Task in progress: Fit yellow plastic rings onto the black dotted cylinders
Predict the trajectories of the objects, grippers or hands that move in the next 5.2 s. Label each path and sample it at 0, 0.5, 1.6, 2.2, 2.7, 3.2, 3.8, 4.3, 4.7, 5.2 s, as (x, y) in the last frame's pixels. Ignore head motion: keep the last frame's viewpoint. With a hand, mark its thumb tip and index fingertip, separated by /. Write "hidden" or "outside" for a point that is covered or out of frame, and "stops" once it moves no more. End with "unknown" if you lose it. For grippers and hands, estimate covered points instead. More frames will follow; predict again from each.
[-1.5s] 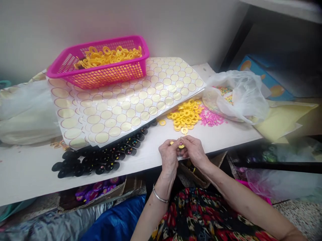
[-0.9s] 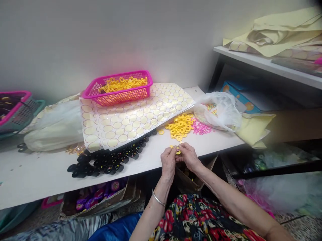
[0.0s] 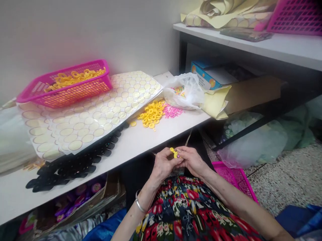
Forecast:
yellow plastic ring with tab: (175, 154) (185, 166) (184, 174) (165, 165) hidden hidden hidden hidden hidden hidden
black dotted cylinder: (178, 157) (186, 169) (178, 173) (161, 167) hidden hidden hidden hidden hidden hidden
black dotted cylinder: hidden hidden hidden hidden hidden (108, 152) (147, 136) stops
left hand: (183, 158)/(181, 154) (191, 180)/(190, 167) (185, 184)/(190, 174) (172, 176)/(169, 164) (110, 154)/(105, 156) (119, 147)/(111, 148) (151, 137)/(148, 134) (152, 137)/(149, 133) (152, 139)/(151, 136) (150, 140)/(151, 138)
right hand: (177, 150)/(175, 151) (184, 151)/(177, 157) (186, 182)/(176, 173) (161, 172)/(158, 169) (172, 153)/(170, 154) (183, 116)/(180, 116) (177, 122)/(177, 124) (176, 123)/(176, 125) (148, 133)/(149, 137) (150, 135)/(151, 139)

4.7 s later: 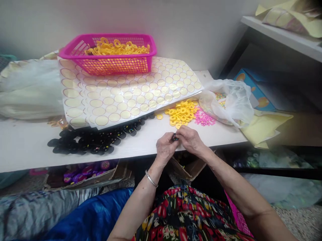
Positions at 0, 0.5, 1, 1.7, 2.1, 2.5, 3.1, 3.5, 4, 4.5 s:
yellow plastic ring with tab: hidden hidden (179, 126) (184, 130) (184, 135) (179, 142) (176, 136) (176, 137) (178, 139) (178, 139)
left hand: (178, 141)/(177, 137) (176, 141)/(177, 139) (179, 140)/(177, 137) (179, 143)/(172, 132) (173, 139)/(170, 135) (179, 143)/(177, 142) (170, 137)/(169, 137) (175, 134)/(175, 134) (177, 134)/(177, 134) (176, 135)/(177, 136)
right hand: (179, 135)/(178, 138) (179, 136)/(178, 140) (182, 130)/(182, 131) (191, 134)/(187, 131) (187, 140)/(187, 134) (177, 151)/(176, 141) (176, 140)/(178, 138) (176, 139)/(177, 138) (178, 132)/(175, 137) (179, 132)/(175, 136)

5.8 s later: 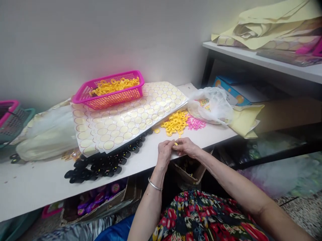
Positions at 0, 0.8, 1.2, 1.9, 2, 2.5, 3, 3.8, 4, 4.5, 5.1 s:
black dotted cylinder: hidden hidden (185, 159) (194, 166) (196, 167) (203, 172) (196, 170) hidden hidden hidden hidden
yellow plastic ring with tab: (176, 144) (176, 144) (187, 156) (207, 171) (209, 173) (209, 172) (200, 169) hidden hidden hidden hidden
black dotted cylinder: hidden hidden hidden hidden hidden hidden hidden (135, 150) (135, 150) (174, 145) (181, 142)
left hand: (175, 142)/(176, 145) (178, 149)/(178, 146) (192, 161)/(190, 154) (211, 175)/(210, 169) (211, 175)/(211, 170) (207, 177)/(210, 168) (199, 175)/(201, 165) (140, 149)/(133, 148) (140, 149)/(133, 147) (177, 147)/(173, 143) (184, 145)/(181, 140)
right hand: (172, 148)/(173, 147) (173, 146)/(175, 148) (195, 164)/(188, 152) (209, 183)/(197, 164) (208, 182)/(197, 165) (213, 170)/(197, 164) (196, 174)/(189, 165) (189, 170)/(185, 165) (191, 147)/(190, 148) (196, 129)/(194, 130) (195, 130)/(195, 133)

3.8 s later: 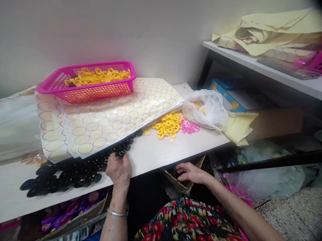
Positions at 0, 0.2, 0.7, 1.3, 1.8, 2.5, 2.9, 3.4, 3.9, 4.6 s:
black dotted cylinder: (120, 155) (120, 154) (165, 150) (173, 146) stops
left hand: (126, 153)/(118, 152) (126, 153)/(118, 151) (168, 152)/(165, 147) (176, 150)/(174, 144) stops
right hand: (180, 179)/(175, 172) (184, 153)/(183, 154) (189, 133)/(188, 134) (189, 134)/(188, 136) (190, 140)/(188, 143) (192, 137)/(190, 140) (190, 138)/(189, 140) (176, 145)/(175, 147) (177, 145)/(176, 150) (167, 125)/(169, 123)

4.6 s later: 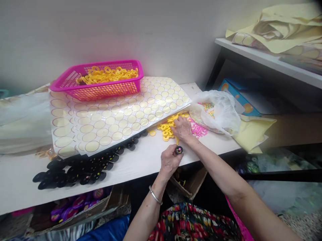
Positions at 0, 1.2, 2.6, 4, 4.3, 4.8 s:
left hand: (180, 153)/(180, 148) (180, 153)/(179, 153) (181, 146)/(181, 149) stops
right hand: (173, 126)/(174, 124) (182, 160)/(179, 152) (180, 153)/(179, 150) (180, 146)/(179, 149) (180, 146)/(179, 149) (178, 154)/(180, 150)

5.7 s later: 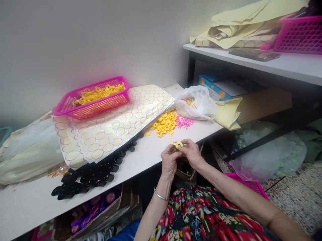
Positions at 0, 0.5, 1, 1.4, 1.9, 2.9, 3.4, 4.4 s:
black dotted cylinder: (179, 149) (184, 158) (188, 163) (191, 168) (190, 167) hidden hidden hidden
yellow plastic ring with tab: (179, 145) (186, 155) (192, 162) (195, 168) (194, 166) hidden hidden hidden
black dotted cylinder: hidden hidden hidden hidden hidden hidden (148, 146) (170, 143)
left hand: (183, 153)/(179, 144) (192, 163)/(190, 153) (198, 172)/(198, 159) (201, 182)/(202, 166) (202, 180)/(201, 169) (134, 150)/(130, 153) (151, 145)/(148, 145) (172, 147)/(170, 143)
right hand: (178, 147)/(181, 144) (187, 159)/(185, 152) (193, 158)/(188, 158) (194, 159)/(191, 162) (193, 172)/(190, 166) unknown

